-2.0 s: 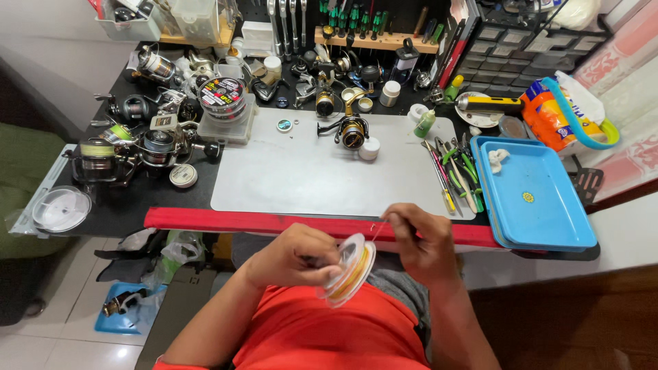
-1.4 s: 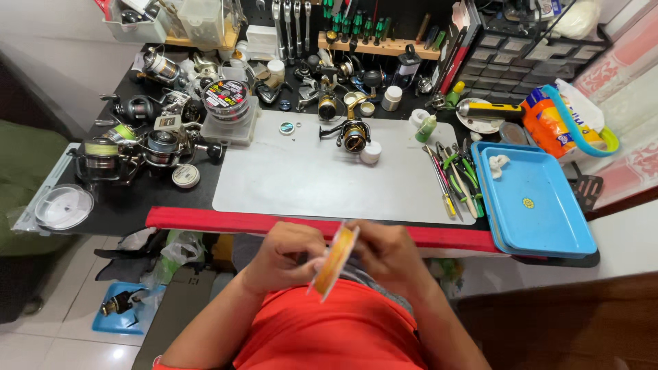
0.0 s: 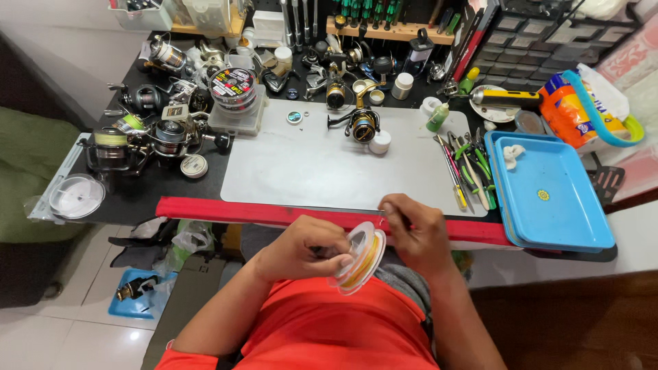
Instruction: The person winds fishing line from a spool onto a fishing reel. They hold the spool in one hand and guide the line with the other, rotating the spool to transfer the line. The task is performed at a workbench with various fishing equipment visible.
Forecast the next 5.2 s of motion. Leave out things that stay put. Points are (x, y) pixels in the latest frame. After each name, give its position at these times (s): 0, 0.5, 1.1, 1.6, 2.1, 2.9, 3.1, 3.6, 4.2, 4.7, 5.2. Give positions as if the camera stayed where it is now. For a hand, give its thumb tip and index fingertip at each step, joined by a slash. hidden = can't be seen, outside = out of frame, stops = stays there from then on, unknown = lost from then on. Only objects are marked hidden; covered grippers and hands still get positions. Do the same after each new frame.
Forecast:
clear plastic fishing line spool: (359, 258) (349, 257) (332, 231) (325, 235) (325, 212) (327, 264) (334, 218) (336, 215) (342, 244) (341, 240) (342, 252)
left hand: (353, 259)/(351, 262) (341, 258)/(335, 263) (325, 232)/(329, 240) (319, 236)/(320, 244) (318, 215)/(320, 221) (320, 270)/(323, 270) (328, 222)/(327, 228) (331, 218)/(331, 223) (335, 245)/(330, 250) (332, 242)/(330, 244) (335, 255)/(325, 258)
right hand: (385, 209)/(379, 210) (382, 213)/(377, 219) (340, 266)/(350, 277) (336, 276)/(346, 286) (332, 276)/(335, 282) (357, 242)/(354, 244) (337, 289)/(335, 291) (340, 281)/(342, 287) (368, 255)/(357, 259) (366, 257)/(355, 257) (369, 251)/(360, 254)

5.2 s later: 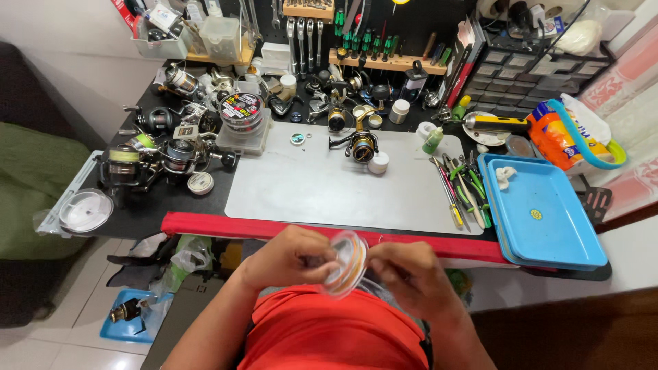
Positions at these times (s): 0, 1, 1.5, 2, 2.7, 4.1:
clear plastic fishing line spool: (345, 264) (345, 268) (338, 292) (333, 296) (337, 238) (339, 236)
left hand: (339, 267)/(329, 270) (334, 268)/(326, 271) (331, 292)/(321, 293) (324, 294)/(320, 296) (332, 241)/(325, 250) (334, 240)/(332, 245)
right hand: (372, 262)/(363, 265) (386, 261)/(378, 269) (388, 245)/(381, 249) (374, 257)/(368, 258) (338, 308)/(339, 316) (349, 306)/(344, 312)

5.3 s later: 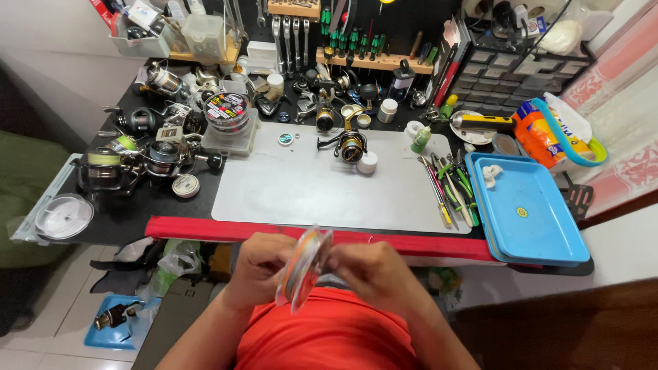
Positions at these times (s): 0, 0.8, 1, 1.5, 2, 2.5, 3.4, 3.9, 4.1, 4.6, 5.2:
clear plastic fishing line spool: (304, 268) (312, 284) (313, 226) (318, 227) (326, 237) (333, 249) (325, 236) (320, 236) (334, 256) (317, 232) (313, 272)
left hand: (299, 273)/(307, 278) (300, 289)/(302, 293) (306, 232)/(307, 237) (312, 233)/(312, 235) (320, 242)/(318, 248) (327, 254)/(325, 260) (318, 239)/(322, 245) (313, 238)/(319, 243) (327, 260)/(326, 261) (311, 235)/(317, 246) (305, 273)/(310, 283)
right hand: (336, 267)/(330, 270) (360, 248)/(353, 251) (331, 306)/(327, 314) (331, 300)/(329, 306) (337, 297)/(338, 305) (352, 288)/(349, 294) (328, 300)/(331, 308) (322, 298)/(325, 303) (366, 273)/(358, 280) (327, 287)/(329, 293) (341, 257)/(338, 261)

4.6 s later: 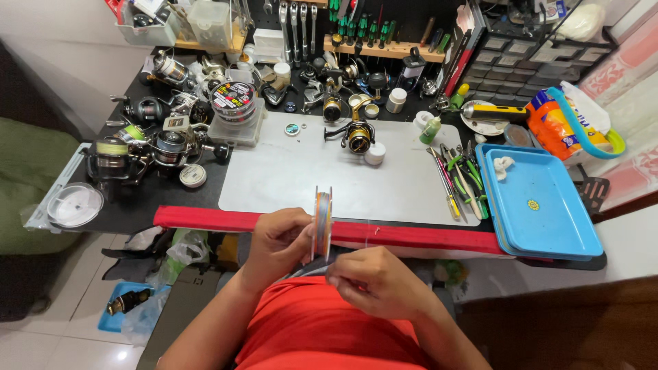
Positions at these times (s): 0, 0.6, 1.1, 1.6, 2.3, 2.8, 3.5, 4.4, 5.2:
clear plastic fishing line spool: (322, 224) (317, 264) (339, 261) (324, 218) (323, 222) (307, 246) (318, 222) (335, 279) (316, 233)
left hand: (316, 227)/(321, 238) (309, 265)/(314, 275) (333, 263)/(334, 265) (320, 221)/(322, 230) (318, 225)/(319, 231) (299, 248)/(315, 255) (313, 223)/(312, 237) (328, 277)/(323, 284) (309, 231)/(313, 245)
right hand: (332, 279)/(333, 285) (345, 249)/(343, 254) (371, 252)/(365, 259) (332, 278)/(327, 283) (330, 293)/(327, 298) (327, 260)/(325, 261) (327, 289)/(323, 292) (379, 236)/(370, 242) (330, 271)/(330, 277)

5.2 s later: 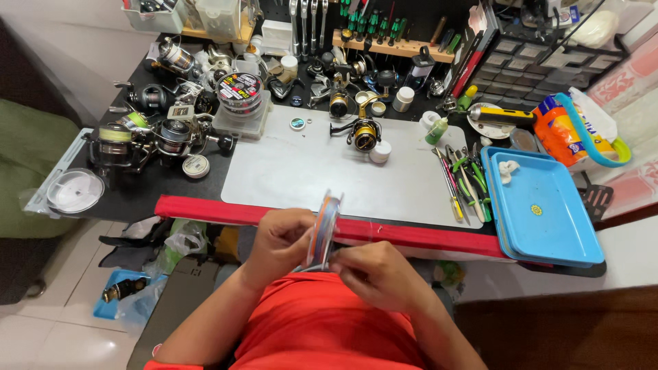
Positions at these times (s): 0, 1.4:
clear plastic fishing line spool: (325, 231) (341, 265)
left hand: (318, 229)/(321, 243) (334, 266)/(326, 270)
right hand: (337, 269)/(336, 276) (383, 228)/(374, 234)

